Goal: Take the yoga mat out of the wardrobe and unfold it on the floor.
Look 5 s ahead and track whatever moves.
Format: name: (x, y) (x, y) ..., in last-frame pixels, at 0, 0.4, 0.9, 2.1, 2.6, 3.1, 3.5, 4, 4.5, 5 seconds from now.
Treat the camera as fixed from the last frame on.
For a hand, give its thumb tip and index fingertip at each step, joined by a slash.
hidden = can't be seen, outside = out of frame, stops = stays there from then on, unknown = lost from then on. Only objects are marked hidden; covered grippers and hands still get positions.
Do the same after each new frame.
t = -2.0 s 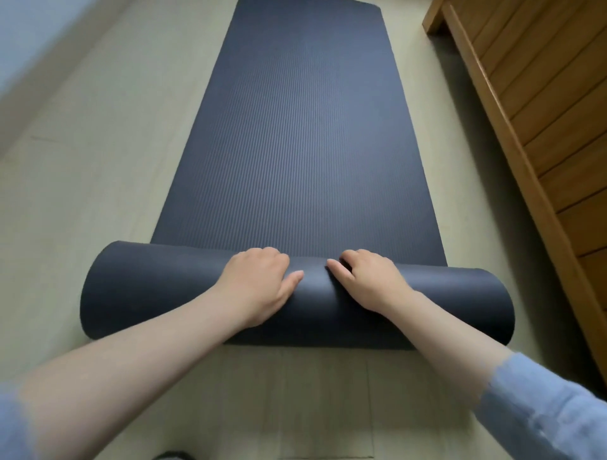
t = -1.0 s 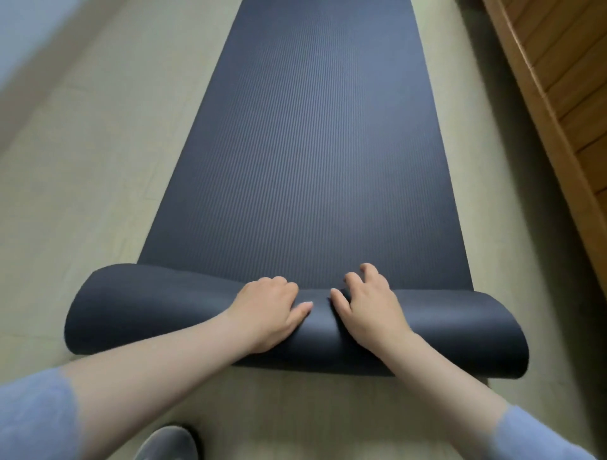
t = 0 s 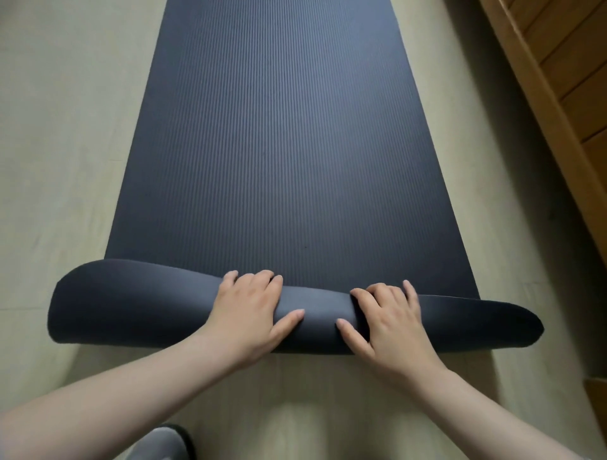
dark gray yoga mat: (287, 185) (282, 205) (278, 233) (286, 264) stops
left hand: (301, 308)/(273, 290) (300, 308)/(279, 305) (296, 367)/(274, 300) (243, 459)/(244, 354) (200, 459)/(168, 357) (295, 450)/(286, 355) (294, 448)/(281, 356) (297, 438)/(279, 353) (295, 428)/(272, 309) (299, 420)/(272, 306)
right hand: (343, 317)/(357, 303) (343, 314)/(372, 347) (332, 384)/(338, 355) (290, 444)/(311, 352) (290, 442)/(311, 352) (352, 428)/(380, 352) (419, 411)/(456, 353) (418, 410)/(459, 352) (328, 393)/(368, 304) (324, 386)/(364, 305)

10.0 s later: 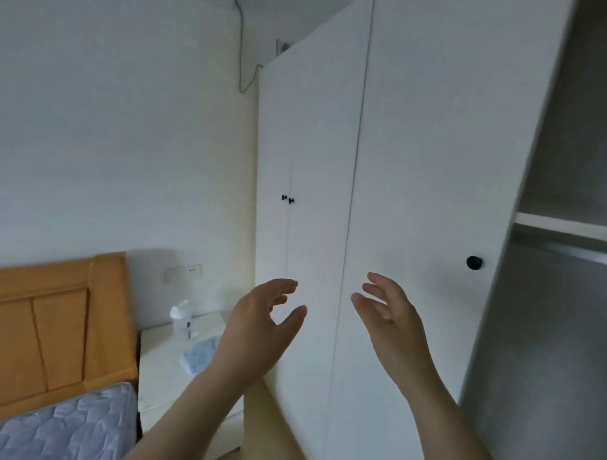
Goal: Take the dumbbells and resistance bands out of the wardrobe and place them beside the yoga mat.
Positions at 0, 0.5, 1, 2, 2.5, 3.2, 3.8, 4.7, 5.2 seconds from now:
left hand: (305, 306)/(301, 280) (434, 245)/(439, 230) (591, 253)/(603, 232) outside outside outside outside outside outside
right hand: (358, 293)/(367, 270) (494, 256)/(515, 241) outside outside outside outside outside outside outside

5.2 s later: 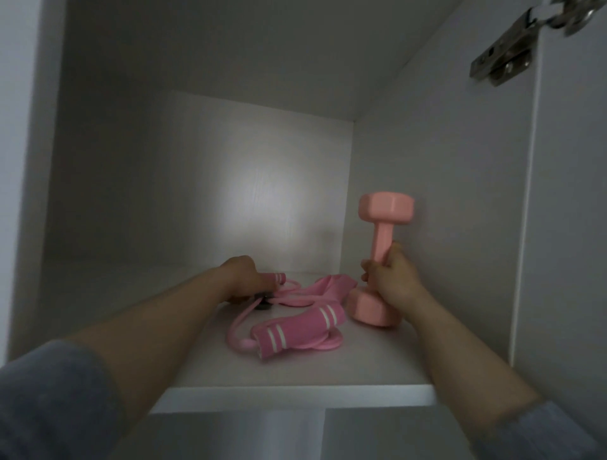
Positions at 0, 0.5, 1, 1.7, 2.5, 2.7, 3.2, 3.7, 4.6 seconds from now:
pink dumbbell: (381, 256) (381, 256) (391, 257) (391, 258) (393, 258) (401, 258) (438, 266) hidden hidden
pink resistance band with handles: (292, 308) (293, 306) (303, 324) (300, 321) (296, 300) (292, 296) (270, 295) outside hidden
left hand: (284, 281)/(257, 293) (287, 265)/(285, 265) (334, 296)/(318, 269) (322, 302)/(308, 265) (315, 255)/(306, 235) (309, 246)/(301, 225) (301, 219)/(286, 192) (294, 455)/(250, 346) unknown
right hand: (367, 259)/(377, 255) (367, 260)/(378, 255) (375, 264)/(383, 255) (375, 263)/(383, 254) (373, 244)/(379, 250) (383, 236)/(386, 248) (408, 218)/(418, 251) unknown

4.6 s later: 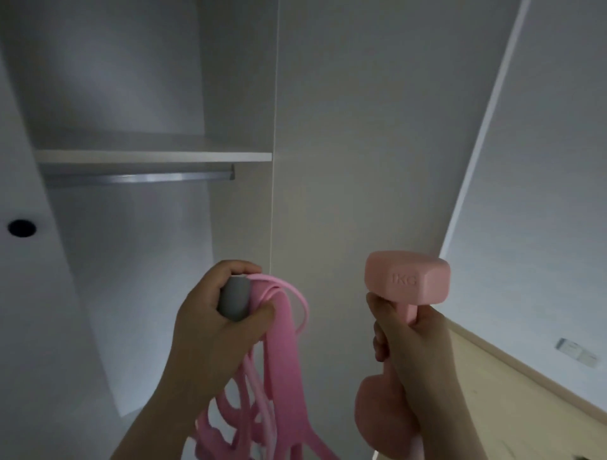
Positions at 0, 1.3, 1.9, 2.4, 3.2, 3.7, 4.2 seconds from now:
pink dumbbell: (400, 346) (476, 411) (457, 358) (438, 380) (194, 367) (129, 345) (131, 305)
pink resistance band with handles: (266, 365) (310, 369) (314, 365) (306, 382) (64, 417) outside (10, 360)
white wardrobe door with black knob: (370, 190) (370, 190) (368, 224) (351, 246) (182, 221) (165, 202) (173, 193)
left hand: (276, 308)/(266, 280) (324, 328)/(318, 302) (325, 327)/(323, 303) (318, 334)/(314, 309) (88, 350)/(67, 321) outside (15, 314)/outside
right hand: (374, 296)/(384, 330) (425, 340)/(455, 359) (420, 299)/(436, 317) (399, 316)/(413, 332) (128, 323)/(163, 306) (63, 307)/(116, 290) (72, 289)/(103, 284)

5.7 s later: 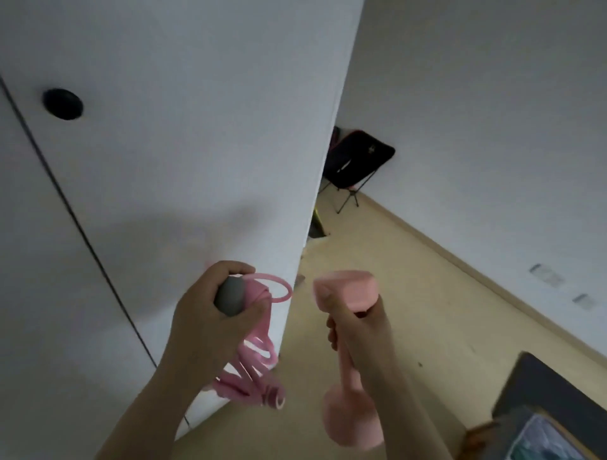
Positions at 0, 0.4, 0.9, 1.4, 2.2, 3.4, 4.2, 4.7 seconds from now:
pink dumbbell: (349, 359) (519, 353) (561, 301) (537, 250) (602, 222) outside outside outside
pink resistance band with handles: (251, 340) (425, 308) (479, 259) (474, 206) (547, 186) outside outside outside
left hand: (266, 304)/(258, 277) (435, 283)/(435, 259) (494, 241)/(495, 222) (495, 198)/(495, 185) (563, 180)/(565, 173) outside outside outside
right hand: (319, 290)/(334, 291) (497, 288)/(509, 289) (548, 252)/(559, 259) (539, 216)/(549, 225) outside outside outside outside

